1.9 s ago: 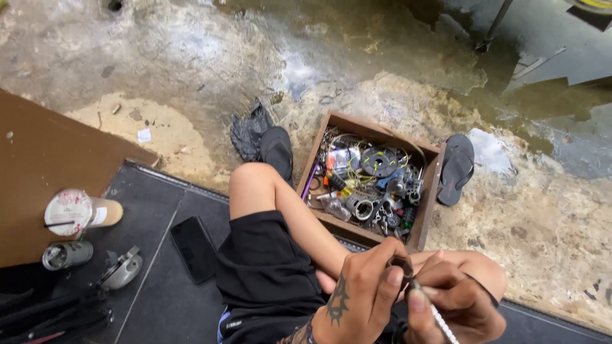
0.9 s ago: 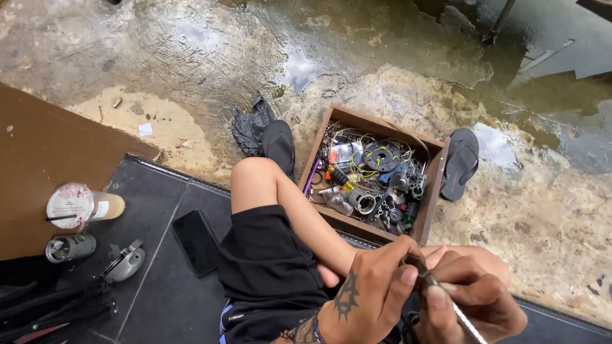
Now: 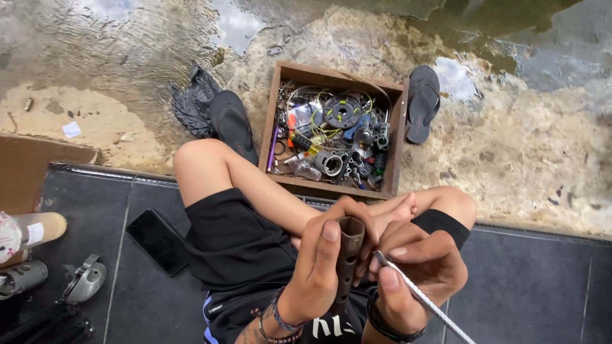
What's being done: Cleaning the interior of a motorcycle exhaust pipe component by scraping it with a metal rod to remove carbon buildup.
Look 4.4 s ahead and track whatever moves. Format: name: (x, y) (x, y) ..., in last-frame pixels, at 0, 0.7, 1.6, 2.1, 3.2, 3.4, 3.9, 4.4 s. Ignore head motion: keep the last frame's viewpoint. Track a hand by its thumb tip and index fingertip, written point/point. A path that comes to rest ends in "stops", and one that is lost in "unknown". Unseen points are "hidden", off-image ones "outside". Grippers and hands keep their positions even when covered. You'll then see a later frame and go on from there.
dark hexagonal metal tube: (348, 256) (352, 241) (351, 244) (351, 240) (364, 236) (364, 244) (359, 249) (360, 249)
silver metal rod: (427, 301) (409, 298) (410, 304) (426, 292) (431, 302) (429, 308) stops
left hand: (336, 222)/(373, 237) (347, 236)/(390, 195) (348, 239)/(379, 207) (350, 235)/(373, 196) (371, 247)/(391, 205) (381, 253)/(397, 207) (378, 258)/(394, 210) (383, 257)/(394, 212)
right hand: (392, 272)/(399, 260) (375, 267)/(389, 268) (363, 271)/(379, 274) (370, 260)/(388, 254) (375, 269)/(388, 266) (377, 271)/(392, 270) (376, 272)/(389, 269) (377, 272)/(391, 277)

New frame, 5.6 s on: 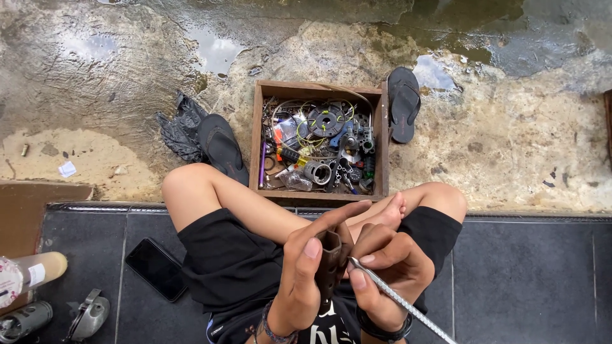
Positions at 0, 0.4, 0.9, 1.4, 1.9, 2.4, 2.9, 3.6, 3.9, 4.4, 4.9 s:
dark hexagonal metal tube: (329, 260) (332, 251) (334, 254) (335, 257) (331, 254) (325, 254) (334, 252) (335, 248) (335, 245) (325, 257) (338, 255)
silver metal rod: (404, 302) (399, 301) (385, 306) (388, 309) (387, 304) (382, 306) (395, 302) (394, 296) (392, 297) (395, 300) (400, 299)
left hand: (320, 242)/(366, 206) (329, 245)/(363, 210) (328, 258)/(365, 236) (331, 262)/(365, 237) (322, 261)/(359, 237) (316, 258)/(356, 236) (335, 257)/(363, 212) (340, 253)/(365, 209) (338, 252)/(363, 207) (318, 233)/(345, 179) (336, 243)/(356, 188)
right hand: (355, 274)/(370, 267) (350, 273)/(365, 271) (353, 275)/(366, 278) (351, 283)/(366, 284) (344, 282)/(361, 285) (342, 282)/(358, 284) (356, 272)/(372, 271) (360, 267)/(374, 266) (356, 266)/(371, 266) (367, 274)/(370, 265) (362, 273)/(374, 268)

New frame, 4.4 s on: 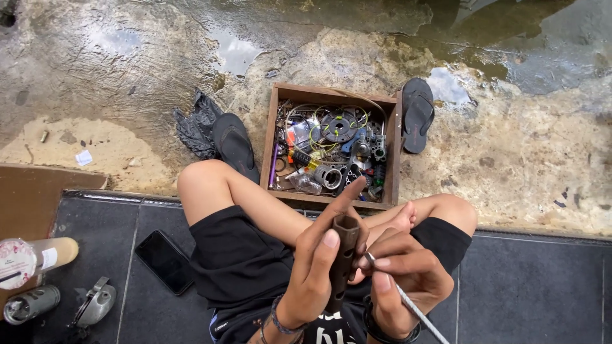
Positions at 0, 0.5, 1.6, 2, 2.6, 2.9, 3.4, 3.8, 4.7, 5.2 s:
dark hexagonal metal tube: (342, 256) (356, 255) (256, 270) (265, 271) (275, 253) (287, 255) (291, 251) (293, 250) (312, 230) (319, 249)
silver metal rod: (410, 303) (415, 303) (323, 296) (330, 296) (339, 290) (344, 292) (352, 288) (356, 285) (369, 279) (380, 286)
left hand: (338, 232)/(365, 182) (356, 243)/(376, 191) (249, 256)/(271, 196) (256, 256)/(284, 201) (274, 255)/(302, 210) (283, 256)/(309, 210) (292, 259)/(301, 235) (294, 258)/(299, 227) (311, 244)/(329, 209) (314, 259)/(343, 217)
right hand: (383, 276)/(386, 267) (377, 275)/(390, 271) (285, 284)/(297, 282) (292, 278)/(304, 273) (311, 271)/(324, 265) (324, 270)/(340, 266) (334, 274)/(345, 265) (339, 269)/(355, 260) (348, 259)/(359, 251) (365, 269)/(376, 267)

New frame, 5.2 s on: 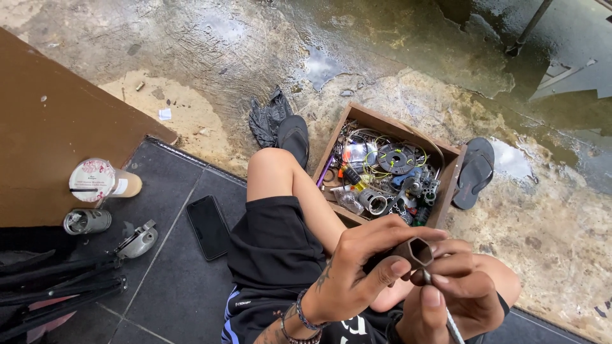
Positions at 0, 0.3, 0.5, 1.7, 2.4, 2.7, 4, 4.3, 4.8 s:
dark hexagonal metal tube: (409, 254) (412, 253) (408, 252) (387, 256) (381, 247) (387, 257) (372, 252) (388, 261) (391, 253)
silver metal rod: (447, 313) (448, 313) (450, 318) (454, 310) (454, 310) (454, 312) (467, 312) (435, 313) (435, 313)
left hand: (409, 260)/(436, 233) (409, 260)/(435, 232) (409, 265)/(436, 239) (429, 278)/(423, 271) (421, 265)/(415, 262) (428, 283)/(424, 273) (379, 232)/(395, 232) (385, 242)/(406, 234) (386, 254)/(405, 241)
right hand: (435, 292)/(443, 295) (431, 290)/(437, 293) (439, 292)/(453, 285) (433, 293)/(444, 287) (437, 295)/(445, 290) (434, 294)/(444, 290) (449, 291)/(460, 283) (409, 282)/(425, 282) (403, 276)/(418, 281)

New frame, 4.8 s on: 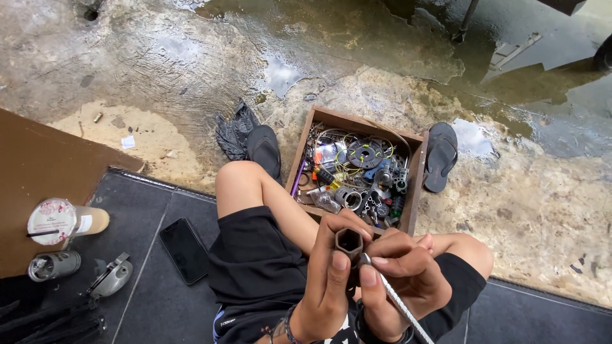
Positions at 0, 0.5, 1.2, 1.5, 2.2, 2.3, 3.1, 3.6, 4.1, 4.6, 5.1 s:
silver metal rod: (400, 302) (401, 301) (393, 293) (399, 291) (404, 293) (403, 296) (401, 301) (402, 299) (396, 302) (401, 292) (398, 290)
left hand: (343, 252)/(364, 236) (351, 257)/(365, 235) (343, 257)/(360, 235) (349, 253)/(363, 233) (356, 253)/(368, 235) (352, 251)/(368, 236) (354, 250)/(365, 236) (351, 248)/(364, 232) (353, 262)/(365, 239) (358, 257)/(367, 234) (355, 253)/(368, 230)
right hand: (367, 271)/(382, 273) (371, 270)/(384, 274) (368, 271)/(381, 276) (373, 267)/(387, 271) (376, 265)/(389, 272) (370, 267)/(386, 273) (364, 268)/(383, 275) (366, 264)/(382, 269) (374, 275)/(390, 284) (374, 264)/(388, 271) (376, 260)/(389, 269)

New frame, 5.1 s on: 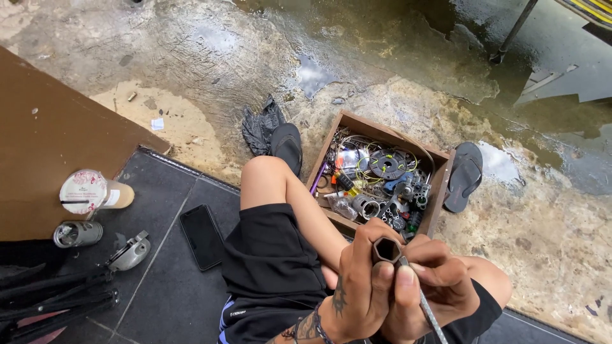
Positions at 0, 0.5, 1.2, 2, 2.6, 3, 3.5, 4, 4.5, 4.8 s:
dark hexagonal metal tube: (386, 251) (388, 255) (387, 252) (381, 248) (405, 268) (395, 303) (410, 294) (415, 280) (422, 256) (435, 251)
silver metal rod: (426, 306) (426, 307) (421, 298) (457, 313) outside outside outside outside (473, 324) (473, 324)
left hand: (392, 263)/(401, 242) (396, 266)/(399, 243) (387, 267)/(394, 243) (429, 276)/(412, 239) (450, 303)/(442, 266) (453, 322)/(432, 289) (457, 306)/(443, 261) (416, 240)/(452, 238) (425, 228)/(454, 220) (439, 240)/(460, 235)
right hand: (405, 272)/(418, 283) (408, 274)/(419, 283) (398, 275)/(410, 284) (434, 283)/(441, 282) (451, 305)/(472, 315) outside/(465, 342) outside/(475, 331) (474, 311)/(474, 293) (437, 276)/(449, 272) (437, 279)/(450, 284)

